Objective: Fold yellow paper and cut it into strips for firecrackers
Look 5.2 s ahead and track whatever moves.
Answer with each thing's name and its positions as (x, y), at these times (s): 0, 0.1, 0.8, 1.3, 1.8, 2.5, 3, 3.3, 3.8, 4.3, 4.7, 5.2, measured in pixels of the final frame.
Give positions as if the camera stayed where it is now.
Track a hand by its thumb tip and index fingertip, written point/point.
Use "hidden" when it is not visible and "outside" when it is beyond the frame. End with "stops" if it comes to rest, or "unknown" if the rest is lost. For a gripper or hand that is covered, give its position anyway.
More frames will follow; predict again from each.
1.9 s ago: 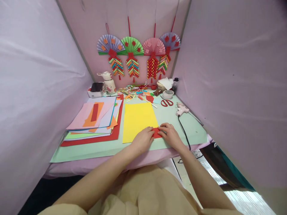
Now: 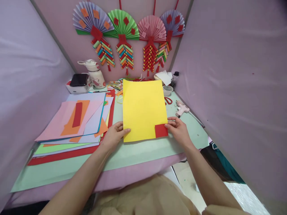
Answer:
yellow paper sheet: (144, 110) (144, 102) (142, 105) (142, 101) (142, 101) (142, 100) (142, 101) (142, 101) (142, 101) (143, 102) (140, 101) (138, 118)
small red paper rectangle: (161, 130) (160, 128) (158, 126) (157, 125) (157, 125) (158, 125) (157, 126) (158, 125) (158, 125) (158, 126) (159, 128) (155, 134)
left hand: (131, 129)/(129, 122) (130, 128)/(129, 123) (130, 130)/(130, 126) (129, 130)/(129, 127) (129, 130)/(129, 127) (128, 130)/(128, 128) (128, 130)/(128, 128) (128, 130)/(128, 127) (128, 130)/(128, 127) (128, 130)/(128, 126) (128, 136)/(126, 128) (122, 141)/(114, 125)
right hand: (166, 125)/(168, 120) (166, 124)/(168, 119) (165, 124)/(162, 123) (164, 125)/(162, 124) (164, 125)/(162, 124) (165, 125)/(162, 123) (163, 126)/(161, 123) (163, 126)/(161, 124) (163, 126)/(161, 125) (163, 126)/(162, 126) (163, 129)/(165, 129) (160, 135)/(161, 134)

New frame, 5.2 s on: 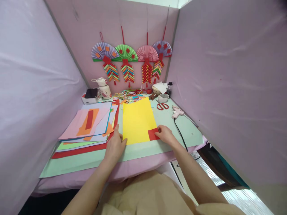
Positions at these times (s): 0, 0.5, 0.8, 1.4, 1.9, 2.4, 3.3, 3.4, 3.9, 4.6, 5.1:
small red paper rectangle: (153, 134) (154, 133) (155, 134) (155, 134) (155, 134) (154, 134) (154, 134) (154, 134) (154, 134) (156, 134) (146, 137)
white pen: hidden hidden hidden (159, 107) (169, 114) (168, 119) (168, 121) (168, 122) (169, 120) (163, 128) (157, 132)
left hand: (125, 138)/(119, 125) (156, 142)/(157, 136) (157, 144)/(156, 137) (157, 145)/(156, 137) (161, 148)/(156, 140) (162, 150)/(157, 138) (162, 151)/(158, 139) (162, 151)/(158, 139) (162, 151)/(157, 140) (155, 137)/(153, 130) (142, 133)/(145, 131)
right hand: (158, 134)/(158, 133) (156, 133)/(157, 133) (161, 120)/(159, 120) (161, 106)/(161, 106) (164, 118)/(165, 120) (160, 122)/(159, 124) (159, 124)/(162, 126) (159, 124)/(162, 126) (160, 123)/(163, 125) (157, 122)/(155, 124) (152, 131)/(151, 126)

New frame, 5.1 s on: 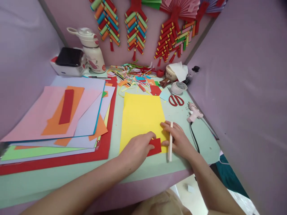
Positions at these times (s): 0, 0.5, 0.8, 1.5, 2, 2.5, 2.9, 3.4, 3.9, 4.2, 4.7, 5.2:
small red paper rectangle: (154, 147) (137, 139) (139, 142) (140, 143) stops
white pen: (171, 142) (164, 141) (148, 140) (151, 152) (151, 153) (150, 154) stops
left hand: (150, 143)/(154, 138) (136, 136)/(140, 131) (134, 139)/(138, 132) (136, 143)/(139, 132) stops
right hand: (163, 139)/(162, 131) (153, 134)/(155, 127) (147, 136)/(148, 135) (144, 147)/(144, 149) (145, 147)/(140, 147) (145, 148)/(140, 148) (144, 149)/(139, 148) (144, 149)/(139, 148) (144, 150)/(140, 150) (144, 150)/(141, 150) (144, 150)/(137, 144) (143, 150)/(137, 144)

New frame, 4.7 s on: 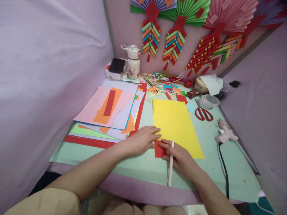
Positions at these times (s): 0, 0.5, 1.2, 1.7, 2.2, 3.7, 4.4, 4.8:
white pen: (171, 163) (171, 163) (171, 163) (171, 162) (171, 162) (173, 131) (174, 137) (174, 137)
left hand: (154, 145)/(162, 137) (154, 144)/(162, 137) (154, 145)/(162, 137) (156, 147)/(162, 138) (155, 147)/(161, 137) (164, 172)/(162, 156) (165, 170)/(161, 155) (165, 170)/(162, 154)
right hand: (165, 155)/(160, 148) (165, 155)/(159, 148) (165, 155)/(160, 149) (165, 155)/(159, 149) (165, 155)/(159, 148) (161, 132)/(161, 135) (159, 136)/(163, 140) (159, 137)/(162, 141)

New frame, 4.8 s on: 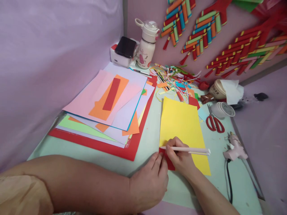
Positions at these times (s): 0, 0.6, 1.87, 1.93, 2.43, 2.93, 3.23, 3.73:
yellow paper sheet: (183, 133) (183, 133) (184, 133) (190, 134) (236, 147) (179, 150) (178, 152) (182, 152)
small red paper rectangle: (167, 159) (167, 158) (154, 124) (153, 124) (150, 127) stops
white pen: (186, 150) (220, 151) hidden hidden hidden (216, 150) stops
left hand: (169, 185)/(166, 165) (166, 186)/(164, 166) (154, 124)/(154, 109) (154, 124)/(154, 110) (186, 169)/(190, 138) (166, 154)/(166, 137) (166, 158)/(167, 137) (152, 190)/(173, 178)
right hand: (166, 146)/(170, 151) (200, 137)/(198, 133) (213, 154)/(219, 154) (225, 157)/(229, 157) outside outside/(160, 197) (216, 211)/(210, 199) (218, 204)/(207, 191)

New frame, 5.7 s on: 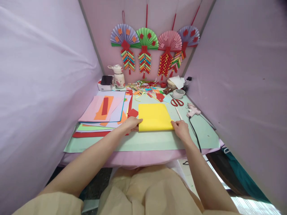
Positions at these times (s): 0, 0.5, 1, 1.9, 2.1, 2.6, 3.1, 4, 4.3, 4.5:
left hand: (143, 120)/(142, 124) (168, 135)/(164, 119) (164, 132)/(159, 119) (163, 132)/(156, 121) (154, 129)/(153, 121) (153, 131)/(152, 123) (149, 132)/(149, 121) (138, 127)/(142, 119) stops
right hand: (172, 121)/(174, 128) (173, 121)/(175, 129) (165, 131)/(161, 119) (162, 130)/(160, 121) (162, 130)/(161, 121) (158, 131)/(158, 123) (154, 134)/(151, 124) (143, 136)/(140, 128) (142, 137)/(140, 128) unknown

